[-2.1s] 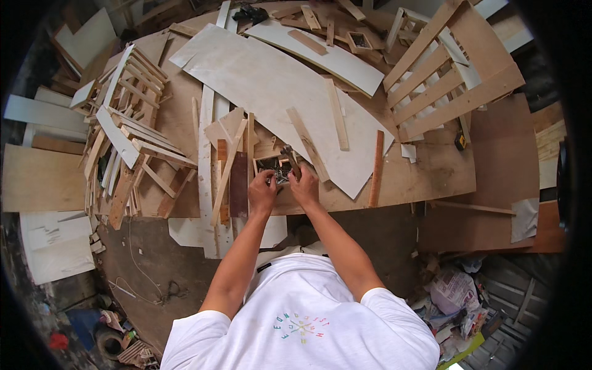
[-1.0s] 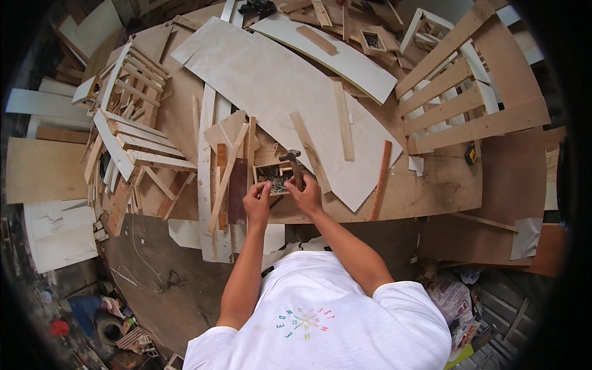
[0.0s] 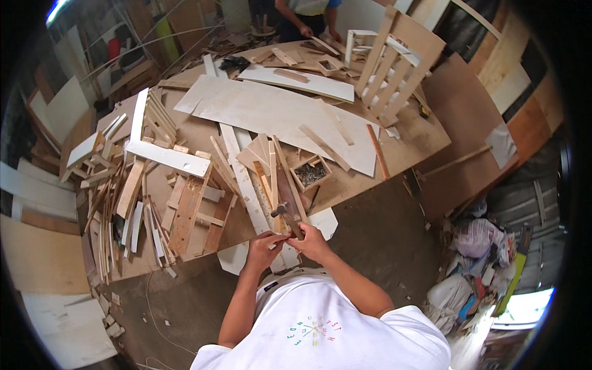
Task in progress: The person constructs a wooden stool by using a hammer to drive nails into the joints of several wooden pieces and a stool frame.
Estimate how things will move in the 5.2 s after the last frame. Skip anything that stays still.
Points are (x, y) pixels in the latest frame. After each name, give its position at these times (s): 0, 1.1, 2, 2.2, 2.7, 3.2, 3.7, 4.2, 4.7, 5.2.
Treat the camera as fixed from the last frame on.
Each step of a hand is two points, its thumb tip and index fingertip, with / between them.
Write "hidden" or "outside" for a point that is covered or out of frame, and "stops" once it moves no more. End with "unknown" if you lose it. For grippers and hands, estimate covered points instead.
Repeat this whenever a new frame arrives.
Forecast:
claw hammer with wooden handle: (288, 220) (210, 241) (193, 226) (189, 219) (185, 216) (188, 215) (186, 214) (181, 211) stops
left hand: (282, 243)/(288, 235) (183, 215)/(182, 209) (187, 212)/(186, 206) (185, 213)/(184, 206) stops
right hand: (287, 239)/(291, 233) (202, 253)/(208, 255) (185, 235)/(189, 239) (184, 229)/(189, 227) (183, 226)/(188, 215) (185, 227)/(192, 218) (185, 226)/(191, 216) (182, 225)/(184, 212) stops

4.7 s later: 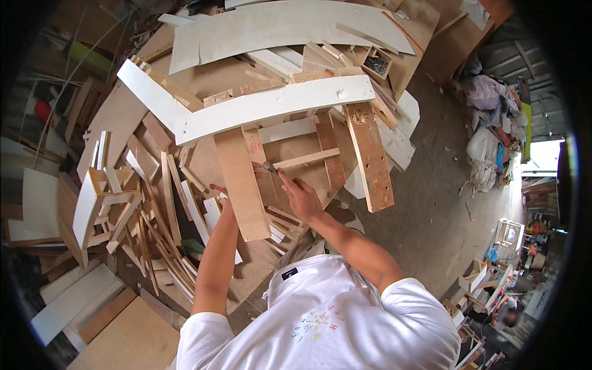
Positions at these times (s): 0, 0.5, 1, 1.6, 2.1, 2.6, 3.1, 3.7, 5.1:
claw hammer with wooden handle: (275, 172) (273, 169) (276, 169) (270, 172) (270, 169) (276, 171) (332, 162) hidden hidden
left hand: (263, 176)/(258, 168) (261, 174)/(257, 165) (261, 174)/(256, 166) (257, 172)/(252, 165) (255, 169)/(252, 163) (256, 173)/(254, 165) (254, 170)/(258, 164) (248, 170)/(252, 164) (271, 165)/(268, 164)
right hand: (286, 188)/(280, 169) (285, 186)/(279, 167) (288, 186)/(281, 166) (284, 189)/(277, 170) (286, 186)/(277, 166) (287, 188)/(282, 168) (337, 178)/(344, 166) (336, 179)/(335, 167) (350, 170)/(353, 167)

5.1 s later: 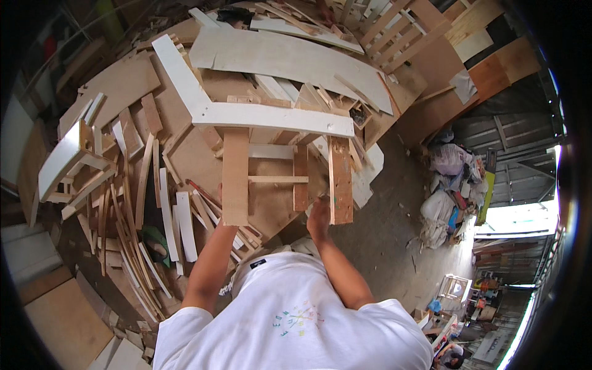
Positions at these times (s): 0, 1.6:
left hand: (246, 179)/(243, 178) (344, 194)/(334, 181)
right hand: (314, 201)/(317, 199) (365, 201)/(366, 205)

